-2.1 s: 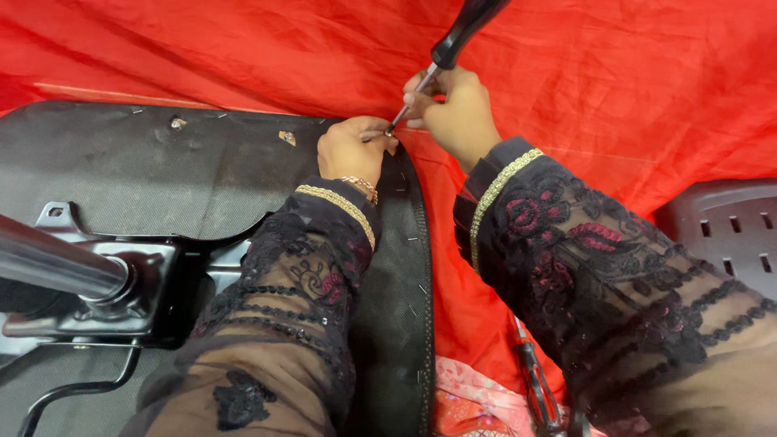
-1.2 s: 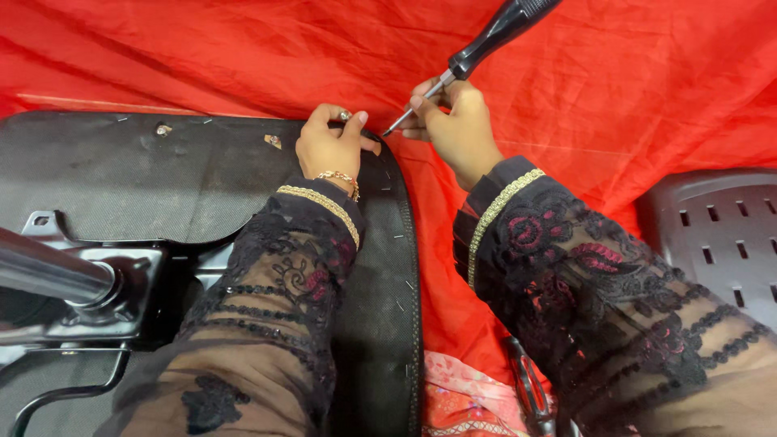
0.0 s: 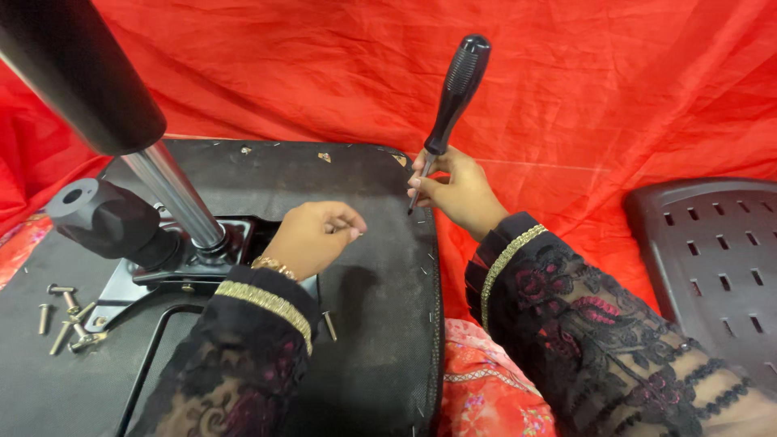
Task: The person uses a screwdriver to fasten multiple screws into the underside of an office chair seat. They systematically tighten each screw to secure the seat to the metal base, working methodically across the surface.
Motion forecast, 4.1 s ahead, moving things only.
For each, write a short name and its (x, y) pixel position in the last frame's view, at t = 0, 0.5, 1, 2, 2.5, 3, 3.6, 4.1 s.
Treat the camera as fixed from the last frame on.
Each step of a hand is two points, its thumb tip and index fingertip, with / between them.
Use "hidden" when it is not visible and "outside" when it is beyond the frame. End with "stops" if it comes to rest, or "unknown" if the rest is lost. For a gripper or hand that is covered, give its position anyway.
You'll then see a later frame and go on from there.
black-handled screwdriver: (444, 124) (437, 147) (428, 160) (410, 99) (401, 93) (397, 98) stops
silver screw: (357, 232) (304, 332) hidden hidden hidden hidden hidden hidden
left hand: (355, 236)/(360, 229) (292, 331)/(304, 326) (311, 345)/(303, 331) (326, 178)/(320, 159) (328, 165)/(326, 143) (329, 161)/(331, 143) stops
right hand: (414, 181)/(418, 167) (408, 201)/(423, 168) (406, 198)/(413, 168) (387, 114)/(399, 102) (376, 106)/(389, 96) (370, 109)/(385, 99) (364, 112)/(376, 100) (367, 108)/(382, 96)

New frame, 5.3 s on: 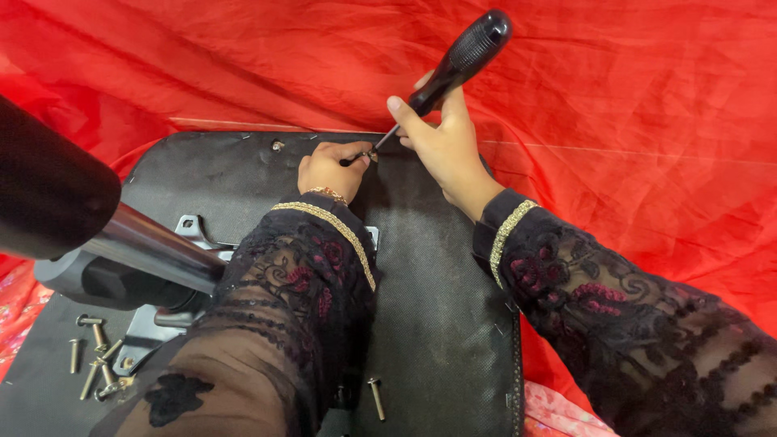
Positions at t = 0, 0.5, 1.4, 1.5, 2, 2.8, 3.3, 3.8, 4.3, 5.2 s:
black-handled screwdriver: (441, 83) (434, 69) (427, 60) (419, 58) (419, 53) (428, 53) (438, 51) (441, 51) (428, 48) (428, 52)
left hand: (368, 159)/(368, 143) (372, 154)/(369, 148) (378, 152)/(369, 149) (377, 153)/(367, 148) (373, 151)/(371, 140) (379, 148)/(368, 143) (381, 148)/(366, 141) (375, 145)/(367, 141) (379, 148)/(367, 143) (373, 144)/(365, 136)
right hand: (398, 106)/(420, 89) (399, 86)/(405, 80) (394, 82)/(404, 70) (396, 85)/(416, 62) (391, 74)/(403, 55) (403, 64)/(414, 51) (408, 61)/(425, 47) (422, 58)/(429, 38) (423, 58)/(422, 31) (410, 63)/(427, 40)

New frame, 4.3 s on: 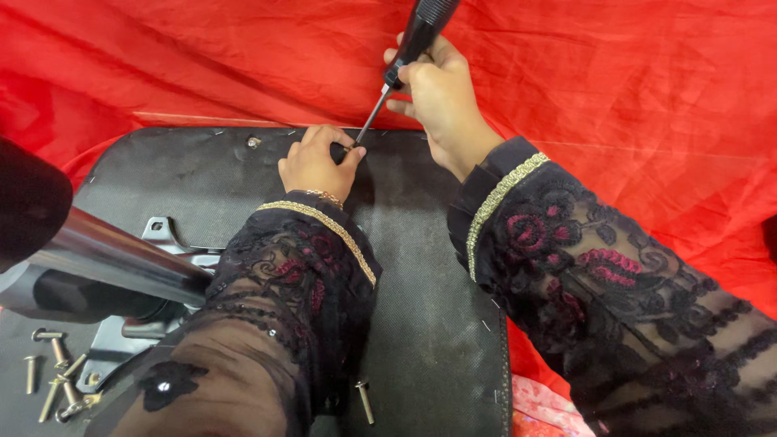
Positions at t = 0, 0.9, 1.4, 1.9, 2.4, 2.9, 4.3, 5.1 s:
black-handled screwdriver: (408, 55) (408, 59) (408, 57) (414, 58) (414, 58) (404, 56) (395, 64) (398, 71)
right hand: (403, 65)/(402, 38) (391, 70)/(407, 48) (387, 68)/(407, 38) (397, 61)/(410, 43) (388, 58)/(409, 46) (399, 61)/(404, 41) (381, 85)/(387, 54) (375, 84)/(384, 72)

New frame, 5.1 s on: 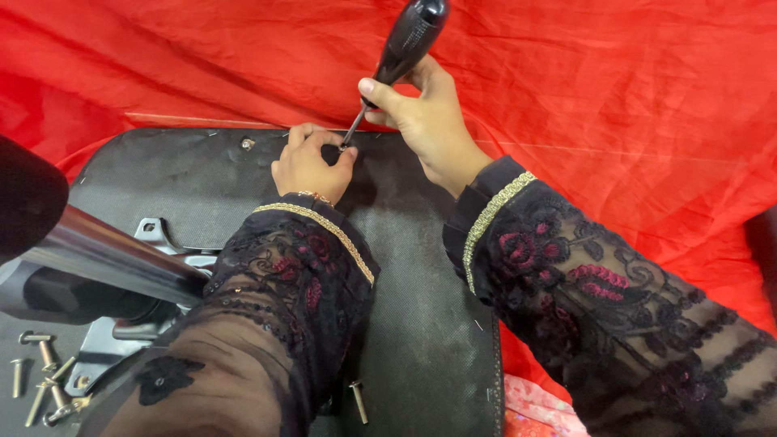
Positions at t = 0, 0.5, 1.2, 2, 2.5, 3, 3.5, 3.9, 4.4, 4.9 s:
black-handled screwdriver: (391, 72) (386, 67) (385, 67) (382, 63) (386, 68) (399, 62) (405, 74) (405, 69) (416, 78) (413, 75)
right hand: (368, 83)/(377, 72) (359, 93)/(376, 53) (359, 84)/(375, 51) (368, 79)/(369, 55) (360, 92)/(373, 78) (361, 95)/(376, 69) (370, 102)/(392, 74) (367, 94)/(388, 63) (382, 93)/(396, 78) (377, 105)/(395, 77)

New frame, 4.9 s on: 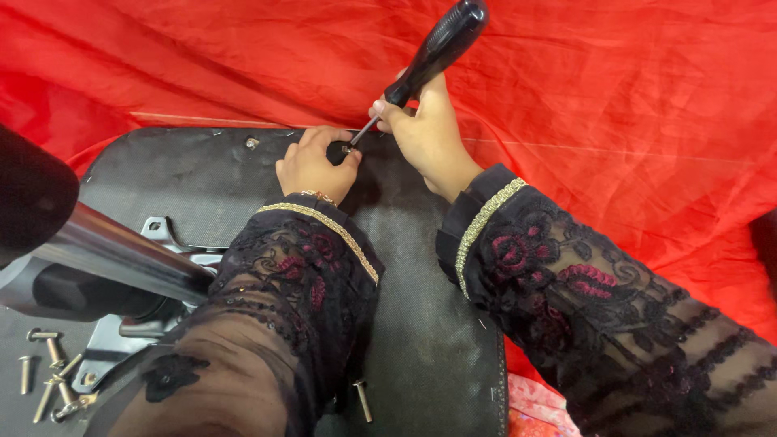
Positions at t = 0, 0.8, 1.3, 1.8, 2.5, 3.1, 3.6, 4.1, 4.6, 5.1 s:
black-handled screwdriver: (416, 74) (422, 73) (425, 73) (422, 73) (420, 69) (408, 67) (393, 66) (390, 59) (395, 59) (401, 58)
right hand: (380, 104)/(399, 76) (385, 96)/(408, 71) (387, 96)/(410, 71) (384, 96)/(406, 70) (390, 82)/(406, 63) (379, 84)/(396, 63) (369, 83)/(397, 60) (367, 73)/(372, 56) (374, 79)/(386, 55) (377, 64)/(384, 53)

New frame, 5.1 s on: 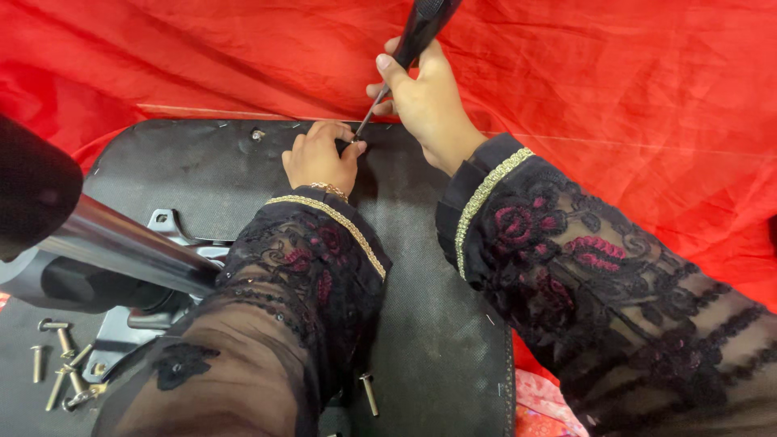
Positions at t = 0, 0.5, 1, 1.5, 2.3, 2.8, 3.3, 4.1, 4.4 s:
black-handled screwdriver: (408, 51) (417, 52) (415, 54) (413, 51) (400, 54) (390, 53) (389, 49) (382, 49) (390, 52)
right hand: (384, 58)/(391, 46) (393, 58)/(400, 50) (392, 55)/(397, 50) (388, 57)/(395, 48) (374, 67)/(383, 53) (362, 77)/(375, 43) (370, 74)/(373, 52) (357, 83)/(370, 61) (373, 90)/(373, 60)

